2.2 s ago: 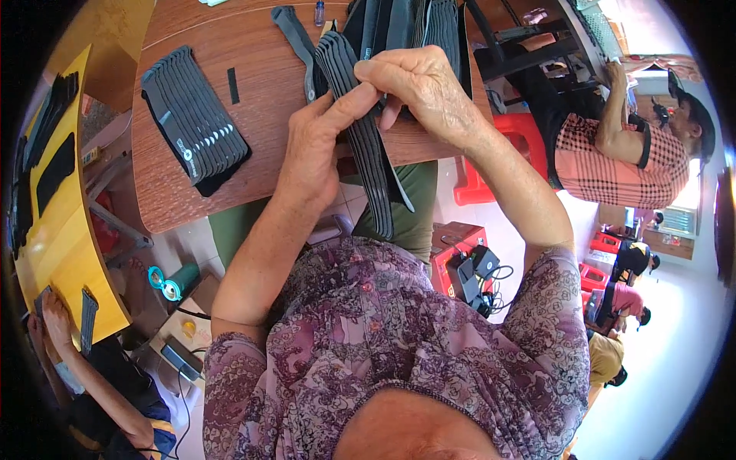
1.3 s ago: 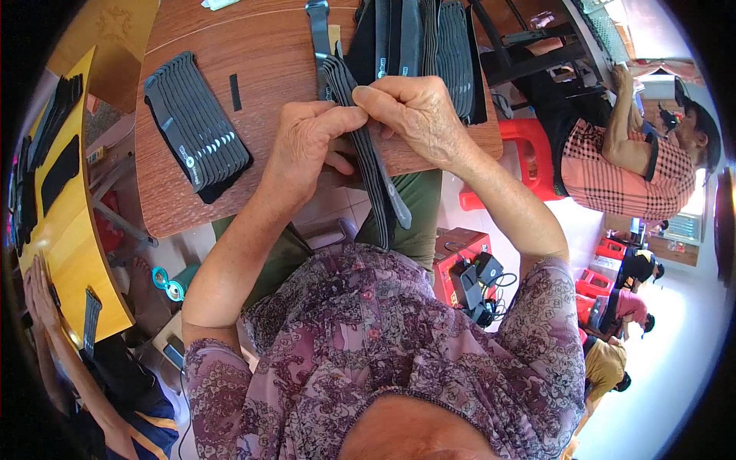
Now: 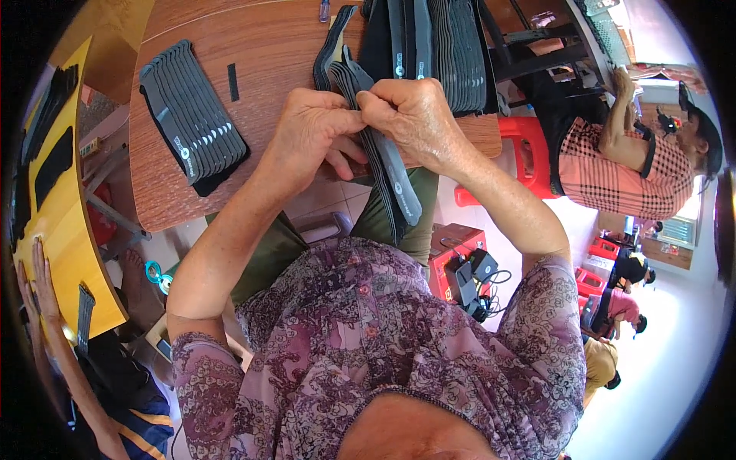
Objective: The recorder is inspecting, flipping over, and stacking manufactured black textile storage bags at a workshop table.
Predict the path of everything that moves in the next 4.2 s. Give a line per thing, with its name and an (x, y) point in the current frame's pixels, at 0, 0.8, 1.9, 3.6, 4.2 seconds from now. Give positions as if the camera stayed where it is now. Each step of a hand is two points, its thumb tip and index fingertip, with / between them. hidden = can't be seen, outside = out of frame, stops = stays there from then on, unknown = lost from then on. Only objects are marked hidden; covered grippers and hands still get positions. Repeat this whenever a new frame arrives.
fanned stack of gray printed fabric strips: (377, 147) (390, 150) (396, 154) (388, 142) (396, 156)
left hand: (366, 114)/(364, 128) (378, 121)/(378, 131) (379, 119)/(380, 133) (366, 130)/(363, 148) (367, 129)/(372, 137)
right hand: (363, 100)/(379, 115) (381, 137)/(382, 116) (389, 133)/(393, 126) (374, 140)/(391, 143) (382, 137)/(385, 122)

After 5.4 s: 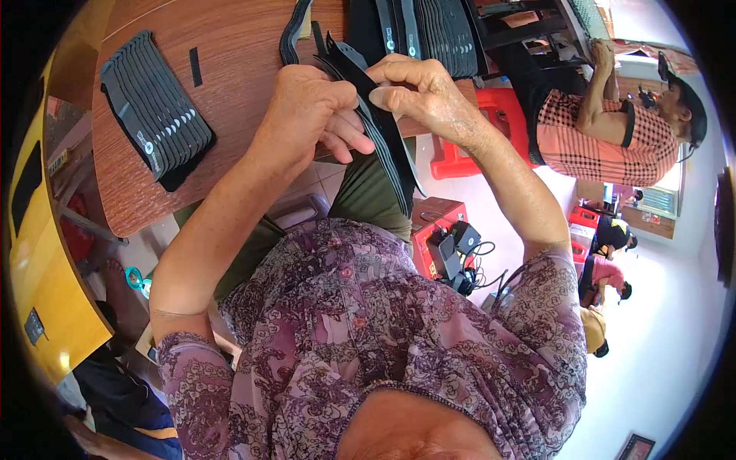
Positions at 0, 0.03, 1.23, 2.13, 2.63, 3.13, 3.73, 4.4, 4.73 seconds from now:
fanned stack of gray printed fabric strips: (374, 124) (374, 124) (377, 139) (410, 99) (423, 93) (426, 98) (427, 121) (420, 127) (415, 134)
black rectangular fabric sheet: (385, 129) (385, 129) hidden (455, 149) (465, 139) (465, 138) (462, 163) (459, 165) (450, 171)
gray fabric strip with white logo: (386, 23) (386, 23) (386, 23) (386, 23) (386, 23) (386, 23) (371, 41) (366, 61) (367, 63)
left hand: (353, 97)/(352, 110) (352, 97)/(352, 110) (353, 109)/(354, 122) (340, 79)/(331, 73) (366, 75)/(359, 20) (357, 6)/outside (369, 58)/(392, 23) (365, 70)/(373, 48) (365, 64)/(372, 44)
right hand: (373, 99)/(364, 86) (373, 100)/(364, 86) (371, 112)/(361, 90) (443, 83)/(431, 72) (465, 76)/(451, 60) (464, 85)/(450, 68) (425, 71)/(424, 83) (423, 66)/(436, 79) (411, 65)/(425, 65)

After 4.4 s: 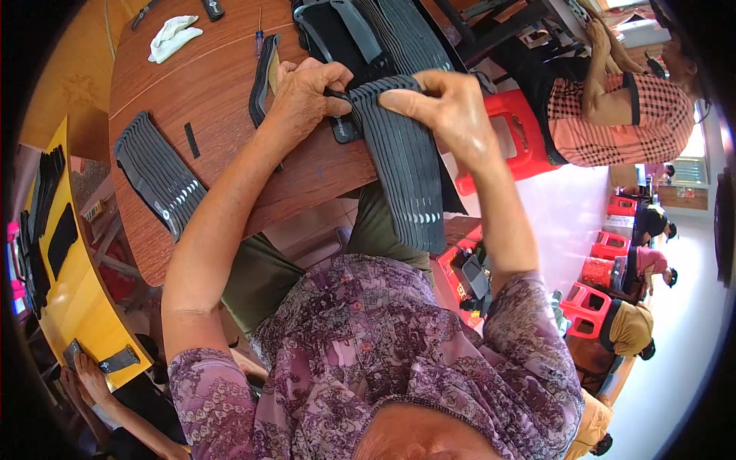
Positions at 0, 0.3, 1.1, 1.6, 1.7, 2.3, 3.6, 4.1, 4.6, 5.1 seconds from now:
fanned stack of gray printed fabric strips: (403, 159) (399, 167) (438, 175) (385, 227) (371, 233) (320, 244) (323, 267) (338, 269) (381, 308) (434, 257)
black rectangular fabric sheet: (449, 190) (441, 198) (502, 179) (389, 92) (363, 98) (281, 112) (296, 158) (314, 153) (310, 172) (276, 149)
gray fabric strip with white logo: (342, 103) (343, 106) (418, 179) (363, 262) (348, 276) (304, 282) (320, 290) (320, 289) hidden hidden
left hand: (347, 110)/(349, 87) (346, 105)/(348, 84) (321, 96)/(335, 84) (311, 206)/(376, 134) (291, 231)/(370, 141) (253, 273)/(327, 144) (296, 258)/(315, 171) (320, 222)/(300, 163) (276, 148)/(268, 148) (239, 101)/(225, 82)
right hand: (390, 98)/(411, 106) (380, 100)/(397, 95) (514, 116)/(521, 95) (408, 135)/(400, 89) (383, 143)/(378, 80) (329, 223)/(337, 129) (357, 233)/(379, 218) (345, 238)/(341, 199) (427, 352)/(409, 349) (469, 266)/(487, 237)

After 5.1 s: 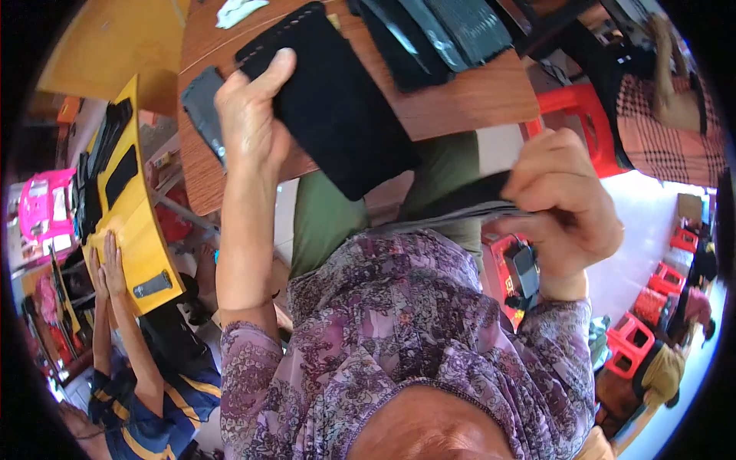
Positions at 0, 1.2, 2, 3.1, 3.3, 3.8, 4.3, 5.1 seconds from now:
fanned stack of gray printed fabric strips: (460, 209) (394, 172) (400, 196) (405, 210) (405, 212) (405, 222) (406, 216) (389, 169)
black rectangular fabric sheet: (328, 101) (360, 78) stops
gray fabric strip with white logo: hidden (369, 169) (373, 192) (380, 210) (382, 212) (386, 223) (386, 219) hidden
left hand: (290, 55)/(280, 40) (378, 111)/(439, 112) (387, 138)/(388, 136) (391, 159)/(398, 159) (392, 157)/(397, 167) (390, 166)/(398, 174) (389, 162)/(392, 174) (365, 149)/(361, 158)
right hand: (499, 228)/(521, 195) (429, 108)/(432, 74) (407, 119)/(408, 90) (416, 156)/(425, 129) (414, 154)/(421, 136) (419, 179)/(433, 160) (419, 165)/(422, 144) (371, 191)/(410, 107)

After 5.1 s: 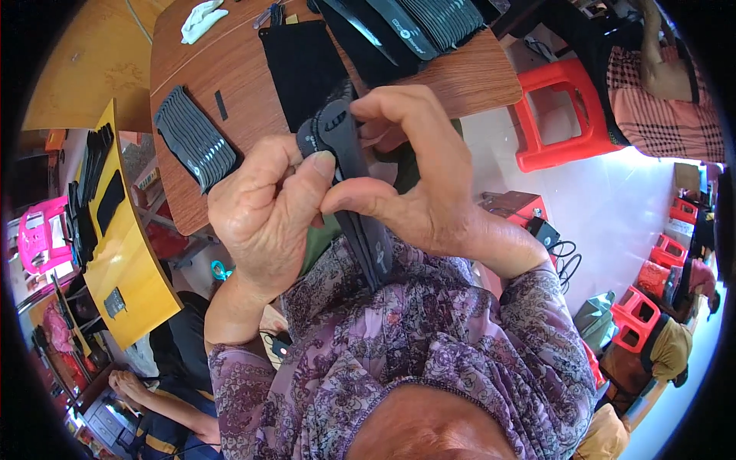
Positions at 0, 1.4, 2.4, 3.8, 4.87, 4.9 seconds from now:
fanned stack of gray printed fabric strips: (348, 178) (338, 186) (347, 196) (323, 198) (327, 177) (327, 177)
left hand: (321, 160)/(318, 170) (323, 161)/(314, 161) (327, 179)/(318, 173) (333, 213)/(316, 220) (342, 200)/(329, 213) (340, 200)/(328, 215)
right hand: (333, 203)/(364, 109) (336, 158)/(345, 140) (332, 179)/(346, 157) (342, 208)/(335, 191) (349, 187)/(345, 173) (348, 184)/(344, 171)

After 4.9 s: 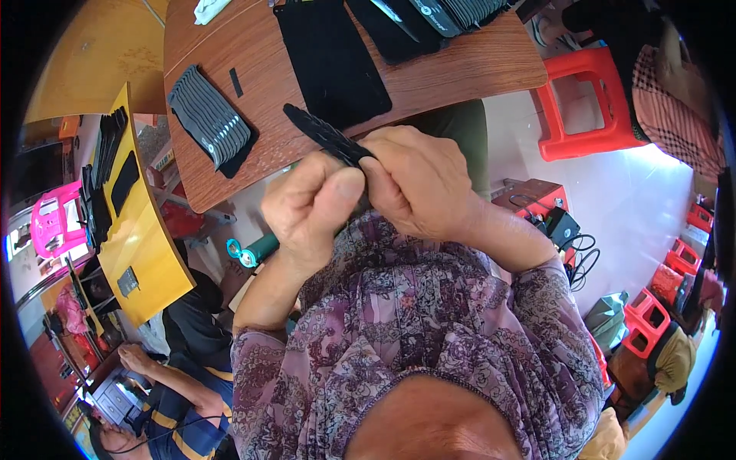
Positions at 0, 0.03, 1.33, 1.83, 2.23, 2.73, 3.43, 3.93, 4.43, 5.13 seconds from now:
fanned stack of gray printed fabric strips: (345, 152) (345, 152) (357, 165) (330, 186) (326, 203) (322, 194) (313, 195) (310, 196) (303, 202) (295, 191)
left hand: (360, 176)/(346, 189) (358, 176)/(345, 191) (370, 191)/(356, 200) (300, 178)/(323, 202) (313, 195)/(321, 214) (302, 173)/(309, 203) (270, 156)/(276, 181) (269, 160)/(276, 177) (269, 162)/(274, 173) (262, 159)/(269, 172)
right hand: (367, 163)/(363, 148) (366, 160)/(362, 146) (374, 169)/(382, 164) (342, 193)/(342, 181) (339, 208)/(338, 194) (335, 188)/(334, 179) (302, 163)/(320, 170) (310, 159)/(325, 176) (312, 196)/(326, 186) (314, 227)/(313, 178)

